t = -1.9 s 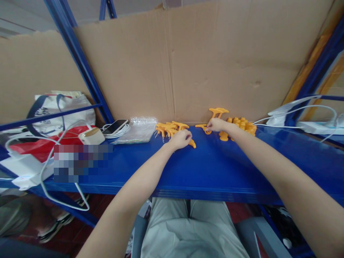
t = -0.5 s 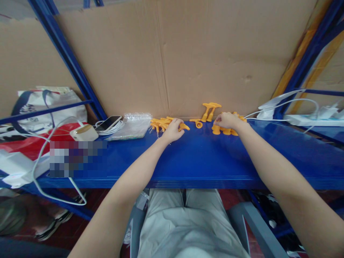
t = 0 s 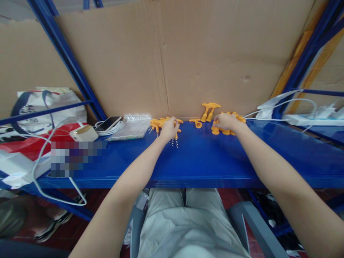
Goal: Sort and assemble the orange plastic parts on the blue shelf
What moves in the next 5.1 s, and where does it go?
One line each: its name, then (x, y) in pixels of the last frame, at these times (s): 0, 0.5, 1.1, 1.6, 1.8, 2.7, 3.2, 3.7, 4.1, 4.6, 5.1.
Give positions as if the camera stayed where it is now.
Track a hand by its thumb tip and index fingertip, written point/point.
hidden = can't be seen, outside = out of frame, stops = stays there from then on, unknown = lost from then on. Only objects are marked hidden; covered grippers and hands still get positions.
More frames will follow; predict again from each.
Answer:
orange T-handle corkscrew: (176, 133) (183, 133) (184, 135) (181, 129) stops
orange plastic corkscrew sleeve: (216, 129) (209, 130) (205, 129) (204, 128) (204, 127) (199, 126) (198, 125) (196, 125) stops
left hand: (176, 124)/(177, 124) (180, 126)/(180, 125) (182, 136)/(186, 135) (180, 130)/(182, 127) (180, 130)/(181, 126) (182, 129)/(183, 126) stops
right hand: (214, 124)/(214, 122) (206, 131)/(208, 130) (207, 132)/(206, 130) (205, 131)/(201, 128) (205, 130)/(201, 128) (199, 128)/(193, 125) (199, 130)/(196, 122) (197, 123)/(197, 126) (197, 126)/(199, 124) (197, 126)/(197, 122) (196, 123)/(196, 126)

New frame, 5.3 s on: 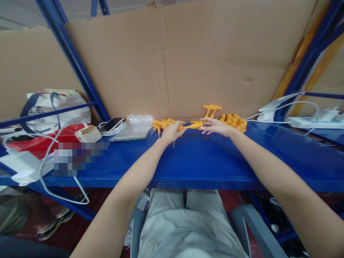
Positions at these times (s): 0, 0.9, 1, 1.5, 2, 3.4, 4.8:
orange T-handle corkscrew: (182, 128) (182, 128) (182, 128) (182, 129) (195, 113) (197, 121) (197, 121)
orange plastic corkscrew sleeve: (196, 125) (196, 126) (196, 126) (196, 126) (208, 113) (202, 126) (202, 126)
left hand: (183, 129)/(183, 126) (185, 129)/(182, 126) (185, 129)/(182, 126) (185, 129)/(182, 126) (182, 126)/(182, 118) (175, 134)/(183, 133) (180, 131)/(181, 130)
right hand: (199, 128)/(197, 120) (198, 127)/(197, 124) (198, 127)/(197, 124) (199, 128)/(198, 124) (210, 116)/(210, 109) (205, 125)/(205, 124) (216, 123)/(215, 121)

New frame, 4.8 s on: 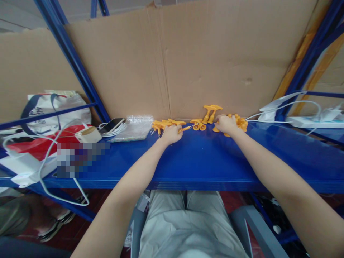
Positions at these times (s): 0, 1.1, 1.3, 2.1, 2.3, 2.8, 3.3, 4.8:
orange plastic corkscrew sleeve: (217, 128) (204, 128) (202, 128) (197, 129) stops
right hand: (217, 123)/(215, 121) (207, 129)/(203, 126) (203, 129)/(199, 127) (197, 131)/(192, 127) (197, 131)/(191, 128) (196, 130)/(191, 127) (196, 132)/(191, 129) (198, 120)/(201, 131)

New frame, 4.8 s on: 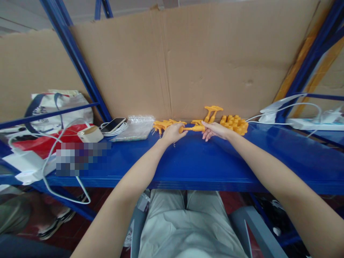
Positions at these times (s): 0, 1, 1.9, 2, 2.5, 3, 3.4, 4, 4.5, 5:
orange T-handle corkscrew: (182, 129) (182, 128) (182, 129) (182, 129) (183, 129) (183, 129) (184, 128) (191, 117) (192, 120) (193, 120)
orange plastic corkscrew sleeve: (198, 128) (197, 127) (197, 128) (197, 128) (197, 127) (197, 127) (199, 124) (199, 119) (193, 127) (193, 128)
left hand: (185, 131)/(185, 127) (186, 129)/(183, 127) (186, 130)/(183, 127) (186, 130)/(183, 127) (187, 130)/(184, 127) (187, 129)/(184, 127) (186, 128)/(184, 122) (176, 133)/(180, 131) (177, 133)/(179, 131) (172, 132)/(176, 134)
right hand: (199, 121)/(202, 132) (199, 121)/(200, 131) (197, 124)/(198, 131) (198, 128)/(197, 127) (198, 120)/(200, 132) (198, 125)/(199, 129) (200, 121)/(200, 123) (194, 122)/(195, 117) (191, 129)/(191, 124) (193, 129)/(195, 124)

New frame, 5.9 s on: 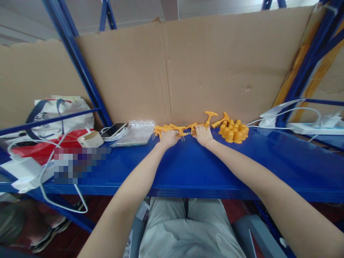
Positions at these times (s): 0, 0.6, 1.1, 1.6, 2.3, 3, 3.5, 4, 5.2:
orange plastic corkscrew sleeve: hidden hidden (222, 129) (213, 130) (202, 132) (198, 131) (197, 132) (197, 133) (196, 130)
right hand: (193, 134)/(194, 126) (213, 127)/(213, 121) (220, 128)/(221, 124) (211, 131)/(210, 129) (199, 134)/(196, 132) (198, 132)/(194, 130) (196, 133)/(192, 132) (195, 134)/(191, 135) (197, 130)/(195, 128)

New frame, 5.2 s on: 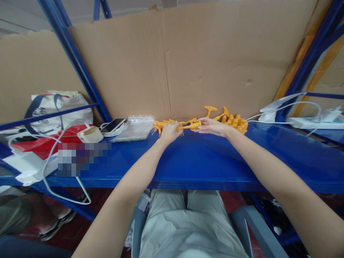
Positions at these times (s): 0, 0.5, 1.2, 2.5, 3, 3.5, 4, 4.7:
left hand: (180, 130)/(181, 127) (181, 130)/(181, 126) (183, 129)/(182, 126) (183, 130)/(181, 127) (184, 130)/(182, 127) (185, 130)/(182, 127) (187, 129)/(185, 127) (190, 128)/(186, 127)
right hand: (196, 125)/(194, 123) (195, 125)/(194, 127) (196, 121)/(196, 126) (198, 126)/(197, 124) (197, 128)/(198, 125) (197, 122)/(201, 130) (198, 118)/(199, 126) (200, 113)/(201, 125)

